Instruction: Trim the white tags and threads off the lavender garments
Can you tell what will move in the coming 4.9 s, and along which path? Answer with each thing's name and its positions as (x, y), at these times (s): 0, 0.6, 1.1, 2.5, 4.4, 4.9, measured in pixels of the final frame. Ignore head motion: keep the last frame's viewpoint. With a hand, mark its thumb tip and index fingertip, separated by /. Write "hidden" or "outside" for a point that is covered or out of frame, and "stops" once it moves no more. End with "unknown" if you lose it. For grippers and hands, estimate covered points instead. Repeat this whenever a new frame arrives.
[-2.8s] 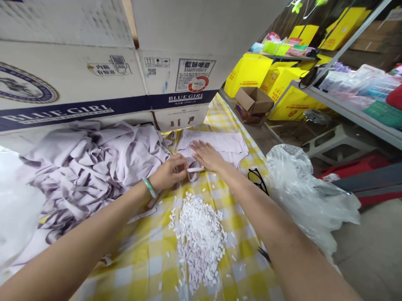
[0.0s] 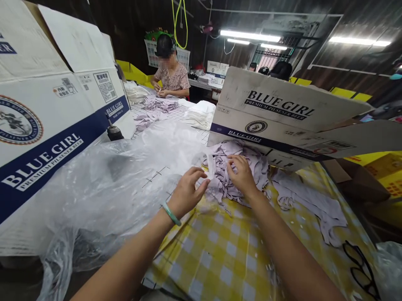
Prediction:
lavender camisole with straps: (215, 177) (211, 199) (197, 232) (216, 274) (194, 283) (208, 236)
left hand: (208, 178)/(208, 178) (211, 208)/(213, 203) (190, 221)/(190, 222) (210, 266)/(213, 258) (105, 254)/(125, 227) (159, 226)/(170, 205)
right hand: (229, 162)/(225, 162) (202, 261)/(186, 254) (216, 229)/(218, 216) (268, 295)/(248, 282) outside/(282, 298) (262, 257)/(248, 239)

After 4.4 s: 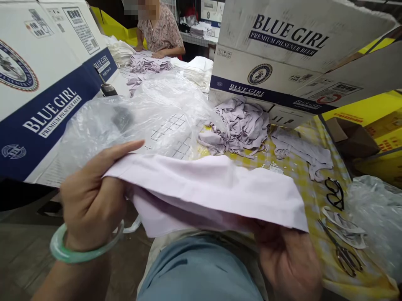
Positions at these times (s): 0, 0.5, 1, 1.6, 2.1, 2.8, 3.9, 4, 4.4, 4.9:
lavender camisole with straps: (204, 194) (212, 175) (213, 182) (188, 184) (182, 245) (210, 181) (212, 185) stops
left hand: (133, 164)/(144, 146) (171, 165)/(178, 151) (184, 172)/(189, 171) (163, 181)/(176, 168) (125, 204)/(144, 196) (173, 170)/(181, 164) (186, 160)/(184, 151) (182, 159)/(184, 149) (201, 178)/(201, 163) (231, 217)/(242, 222)
right hand: (271, 205)/(269, 191) (256, 178)/(246, 171) (240, 183)/(247, 176) (215, 187)/(215, 176) (252, 250)/(258, 245) (250, 192)/(249, 176) (250, 179)/(251, 174) (251, 179)/(251, 172) (228, 191)/(234, 177) (227, 240)/(225, 234)

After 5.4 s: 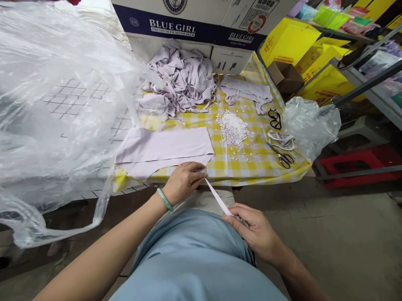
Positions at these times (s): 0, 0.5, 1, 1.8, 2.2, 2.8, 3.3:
lavender camisole with straps: (166, 150) (164, 149) (161, 147) (162, 145) stops
left hand: (204, 177)/(207, 176) (202, 177)/(206, 176) (199, 175)/(207, 175) (186, 163)/(187, 166) (183, 152)/(187, 153) (181, 148)/(186, 151) (186, 142)/(192, 142)
right hand: (227, 219)/(222, 221) (234, 141)/(225, 133) (216, 101)/(210, 107) (191, 166)/(190, 175) (190, 158)/(188, 162) (182, 153)/(183, 157) (188, 155)/(186, 168)

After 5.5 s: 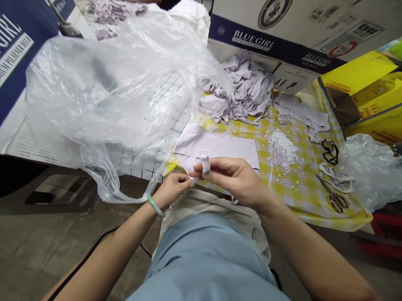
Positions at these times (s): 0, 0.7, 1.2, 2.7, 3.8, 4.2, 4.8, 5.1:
right hand: (204, 175)/(194, 172) (183, 163)/(176, 173) (197, 173)/(192, 179) (199, 155)/(196, 158) (196, 153)/(195, 158) (198, 152)/(197, 157) (203, 150)/(201, 155) (203, 165)/(198, 172)

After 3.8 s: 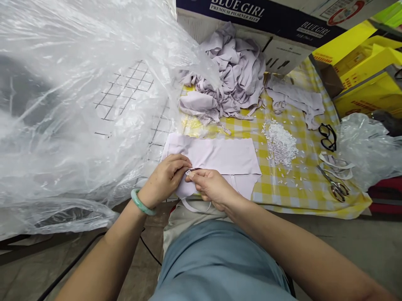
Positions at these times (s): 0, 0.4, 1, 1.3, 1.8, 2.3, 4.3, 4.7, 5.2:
lavender camisole with straps: (212, 161) (213, 161) (212, 160) (213, 164) (214, 161) (209, 160) (285, 100) (279, 101) (280, 101)
left hand: (188, 167)/(193, 169) (188, 167)/(194, 169) (188, 166)/(193, 169) (193, 169)/(200, 166) (188, 171)/(195, 161) (183, 146)/(175, 144) unknown
right hand: (188, 174)/(187, 180) (190, 171)/(190, 178) (195, 168)/(193, 174) (200, 197)/(194, 204) (213, 241)/(208, 228) (251, 146)/(254, 146) (333, 89)/(333, 89) (320, 96)/(321, 97) (307, 91)/(309, 88)

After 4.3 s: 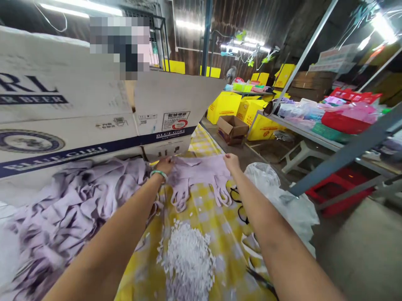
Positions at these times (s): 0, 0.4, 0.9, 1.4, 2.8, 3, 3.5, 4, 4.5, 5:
lavender camisole with straps: (199, 170) (196, 171) (196, 171) (200, 169) (191, 170) (196, 174) (194, 181) stops
right hand: (223, 153)/(225, 151) (221, 157)/(223, 156) (207, 160)/(210, 154) (214, 164)/(216, 158) (226, 205)/(226, 205) (225, 197)/(229, 192) outside unknown

